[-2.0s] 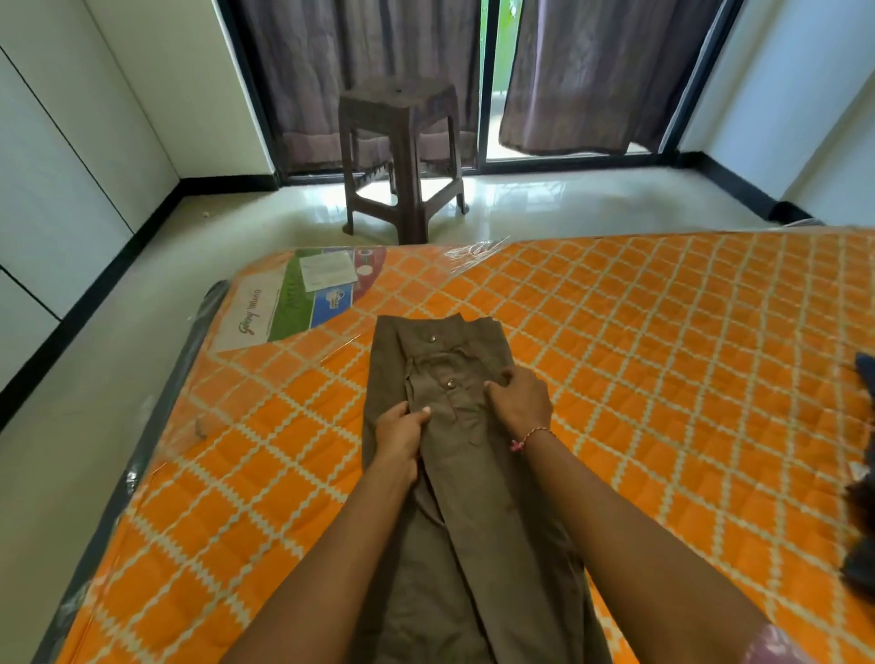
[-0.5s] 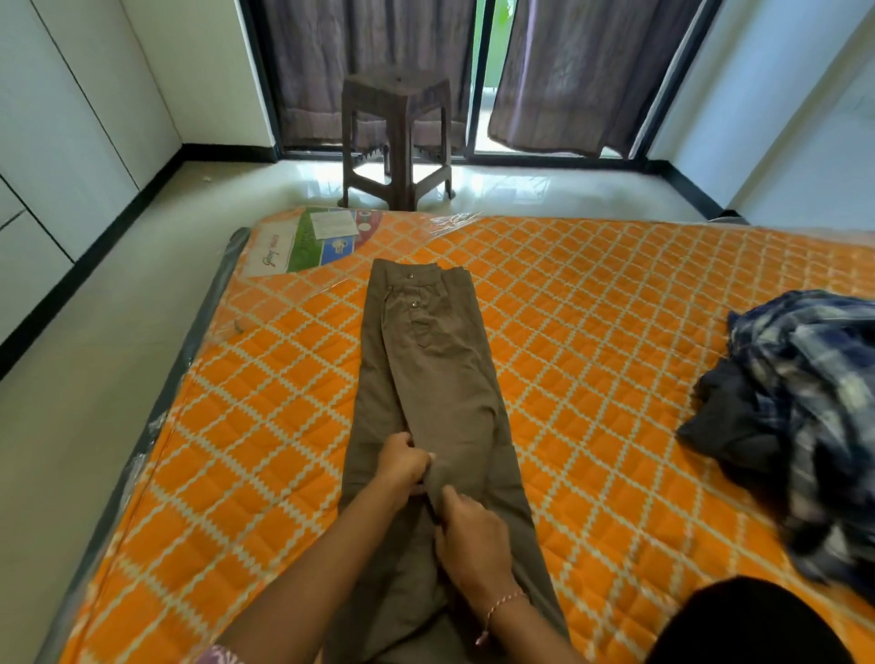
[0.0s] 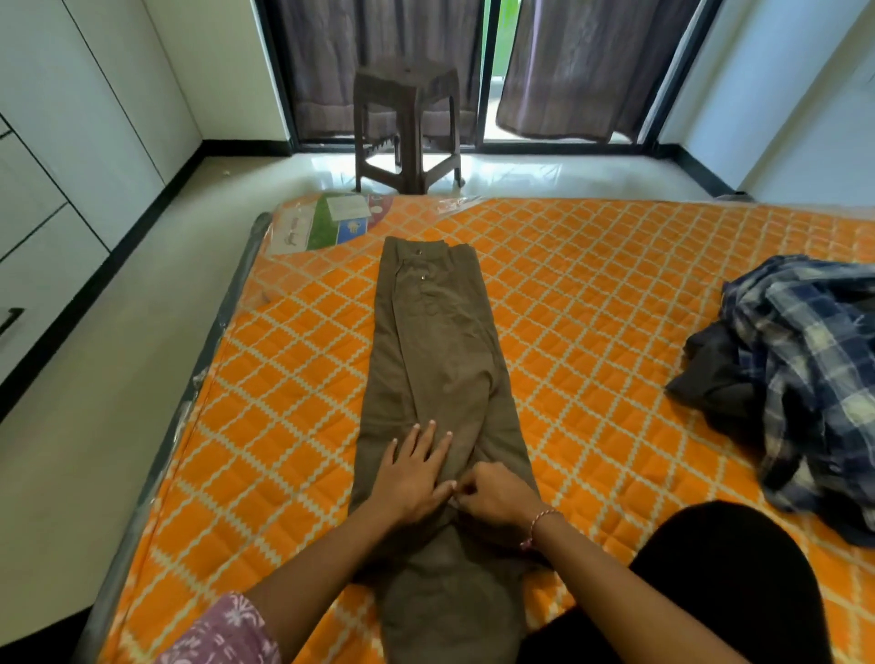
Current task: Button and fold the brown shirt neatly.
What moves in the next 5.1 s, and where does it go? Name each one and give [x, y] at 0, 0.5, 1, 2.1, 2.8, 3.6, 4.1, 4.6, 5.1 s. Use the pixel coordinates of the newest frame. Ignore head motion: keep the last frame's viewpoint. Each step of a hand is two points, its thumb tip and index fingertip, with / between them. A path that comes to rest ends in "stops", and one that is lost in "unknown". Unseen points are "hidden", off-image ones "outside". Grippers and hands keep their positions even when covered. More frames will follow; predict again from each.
brown shirt: [442, 424] [439, 437] [438, 431] [443, 408] [440, 369] [442, 417] [444, 437] [442, 448] [462, 408]
left hand: [454, 476]/[447, 428] [454, 516]/[436, 455] [443, 485]/[431, 461] [432, 342]/[423, 323] [398, 270]/[392, 272] [388, 373]/[395, 349] [372, 395]/[401, 361] [386, 475]/[415, 452] [398, 377]/[398, 404]
right hand: [455, 487]/[463, 499] [453, 518]/[454, 454] [474, 435]/[466, 418] [453, 343]/[472, 317] [454, 274]/[455, 281] [509, 395]/[488, 362] [496, 411]/[469, 369] [491, 483]/[456, 444] [509, 402]/[495, 408]

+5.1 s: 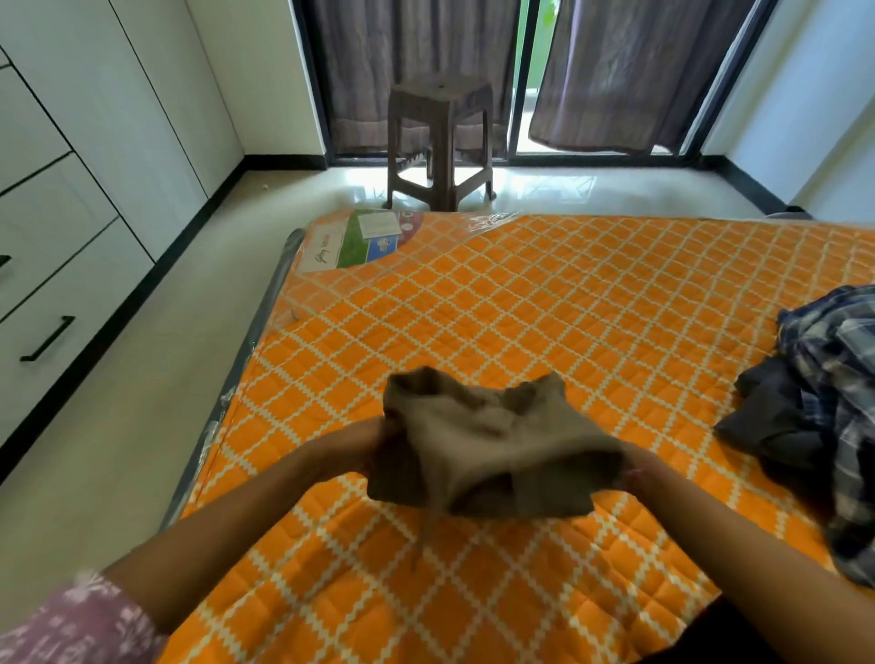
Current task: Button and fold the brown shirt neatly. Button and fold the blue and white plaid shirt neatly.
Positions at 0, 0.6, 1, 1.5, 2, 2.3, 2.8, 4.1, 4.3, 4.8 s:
brown shirt: [489, 445] [473, 473] [473, 482] [476, 479] [474, 485] [472, 479] [473, 475] [355, 244] [353, 265] [337, 248]
left hand: [424, 410]/[423, 437] [390, 450]/[397, 474] [439, 420]/[458, 395] [485, 394]/[478, 398] [463, 389]/[463, 394] [446, 414]/[449, 409] [389, 446]/[384, 450] [304, 223]/[305, 230] [304, 282]/[300, 279] [346, 304]/[342, 291]
right hand: [540, 440]/[526, 445] [564, 481]/[565, 490] [485, 410]/[462, 388] [532, 393]/[531, 399] [487, 392]/[489, 374] [453, 440]/[458, 403] [565, 460]/[560, 472] [389, 233]/[388, 229] [392, 280]/[393, 272] [448, 292]/[449, 284]

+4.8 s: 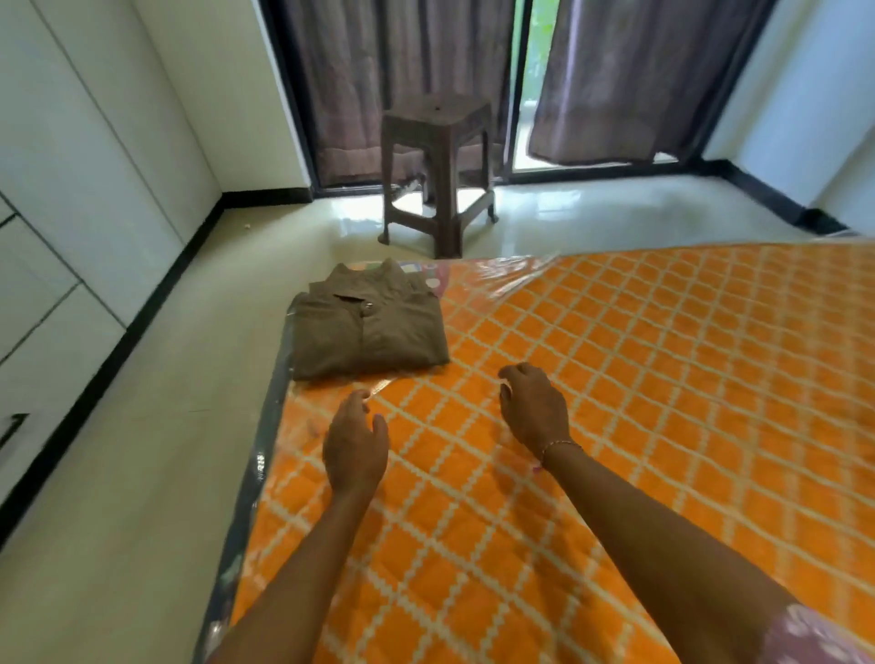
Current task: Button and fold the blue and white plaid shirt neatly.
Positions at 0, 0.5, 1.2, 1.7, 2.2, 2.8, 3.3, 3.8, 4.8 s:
blue and white plaid shirt: outside outside outside [863, 647] outside outside outside outside outside
left hand: [385, 418]/[376, 396] [874, 488]/[860, 479] outside outside [820, 493]/[742, 441] [654, 383]/[637, 364] [695, 499]/[678, 389] [569, 351]/[597, 349] [586, 496]/[568, 521]
right hand: [517, 386]/[512, 371] outside outside outside outside outside outside outside outside

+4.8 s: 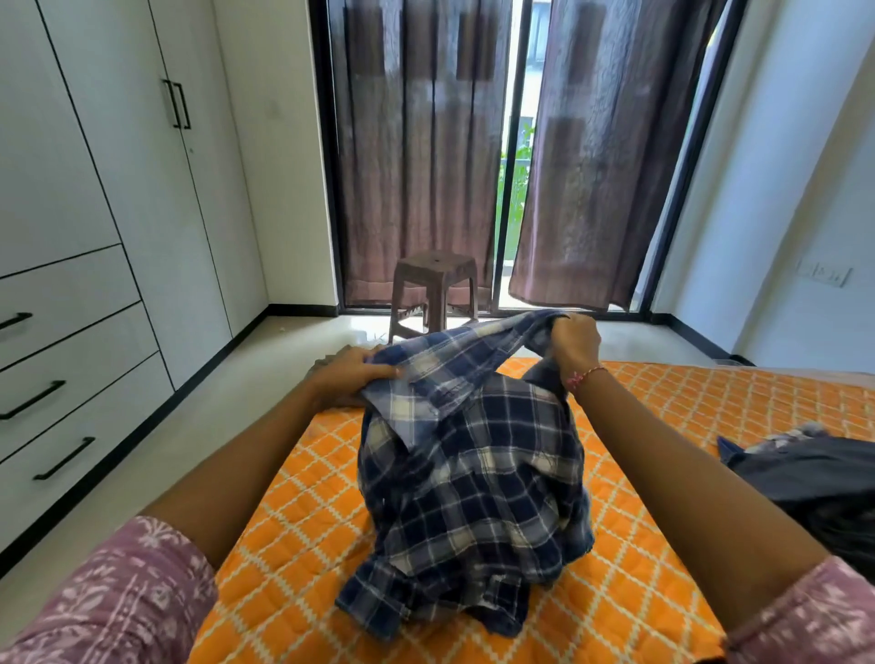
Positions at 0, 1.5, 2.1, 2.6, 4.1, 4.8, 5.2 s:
blue and white plaid shirt: [472, 472] [450, 476] [467, 427] [460, 407] [459, 467] [459, 534] [455, 583]
left hand: [403, 366]/[398, 376] [454, 383]/[441, 390] [404, 311]/[412, 313] [408, 306]/[401, 308] [419, 328]/[418, 320] [431, 562]/[415, 526] [372, 521]/[333, 522]
right hand: [561, 323]/[553, 326] [431, 402]/[424, 383] [481, 293]/[478, 291] [513, 254]/[494, 253] [512, 336]/[511, 329] [491, 561]/[501, 554] [529, 521]/[533, 526]

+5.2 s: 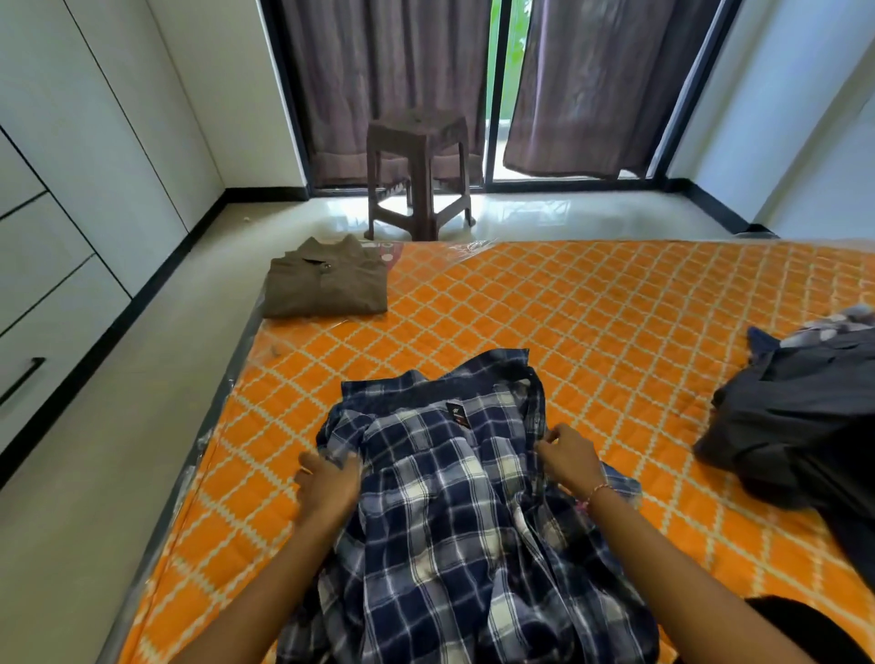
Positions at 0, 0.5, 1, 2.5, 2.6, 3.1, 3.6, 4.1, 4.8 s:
blue and white plaid shirt: [451, 520] [444, 511] [442, 512] [458, 519] [459, 521] [454, 544] [457, 552] [469, 532] [461, 530]
left hand: [350, 459]/[304, 460] [353, 449]/[339, 456] [348, 403]/[345, 413] [417, 462]/[402, 428] [409, 459]/[389, 452] [359, 543]/[329, 559] [397, 594]/[369, 593] [431, 482]/[435, 489] [434, 479]/[435, 487]
right hand: [536, 447]/[541, 452] [536, 416]/[536, 421] [529, 424]/[531, 433] [495, 471]/[516, 428] [509, 467]/[531, 440] [554, 536]/[560, 549] [485, 602]/[522, 606] [509, 503]/[503, 496] [468, 458]/[489, 447]

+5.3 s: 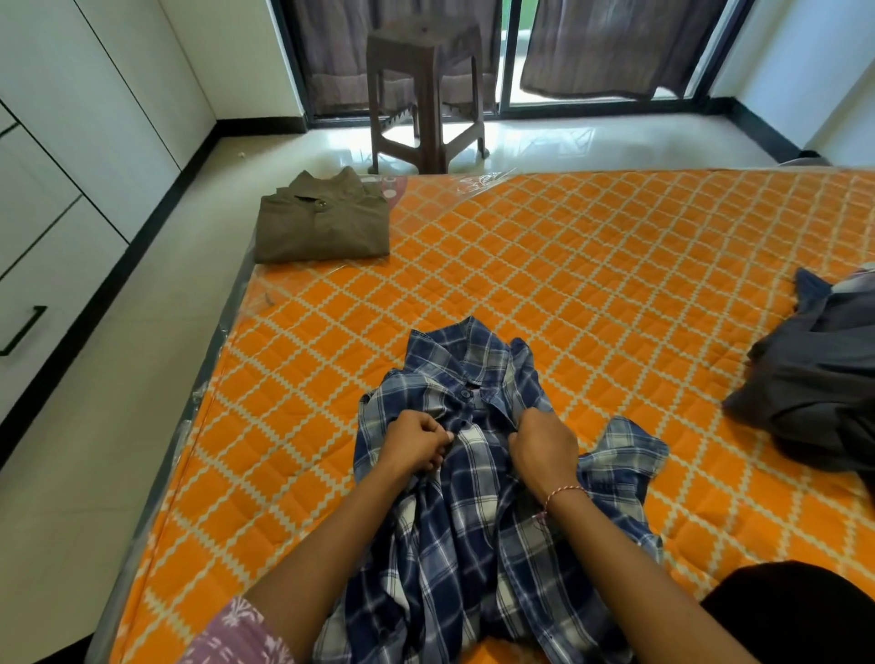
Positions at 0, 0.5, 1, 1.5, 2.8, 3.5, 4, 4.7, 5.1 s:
blue and white plaid shirt: [472, 490] [477, 501] [480, 505] [479, 508] [468, 503] [478, 498] [477, 504] [478, 501] [489, 506]
left hand: [446, 435]/[443, 445] [460, 423]/[457, 434] [472, 411]/[476, 423] [479, 401]/[478, 414] [452, 459]/[451, 465] [465, 432]/[458, 448] [467, 428]/[470, 441] [465, 418]/[472, 432] [478, 394]/[480, 415]
right hand: [527, 427]/[527, 443] [509, 422]/[517, 435] [491, 417]/[493, 434] [482, 410]/[486, 428] [485, 453]/[486, 460] [484, 440]/[492, 454] [478, 439]/[481, 453] [480, 435]/[477, 443] [497, 400]/[498, 419]

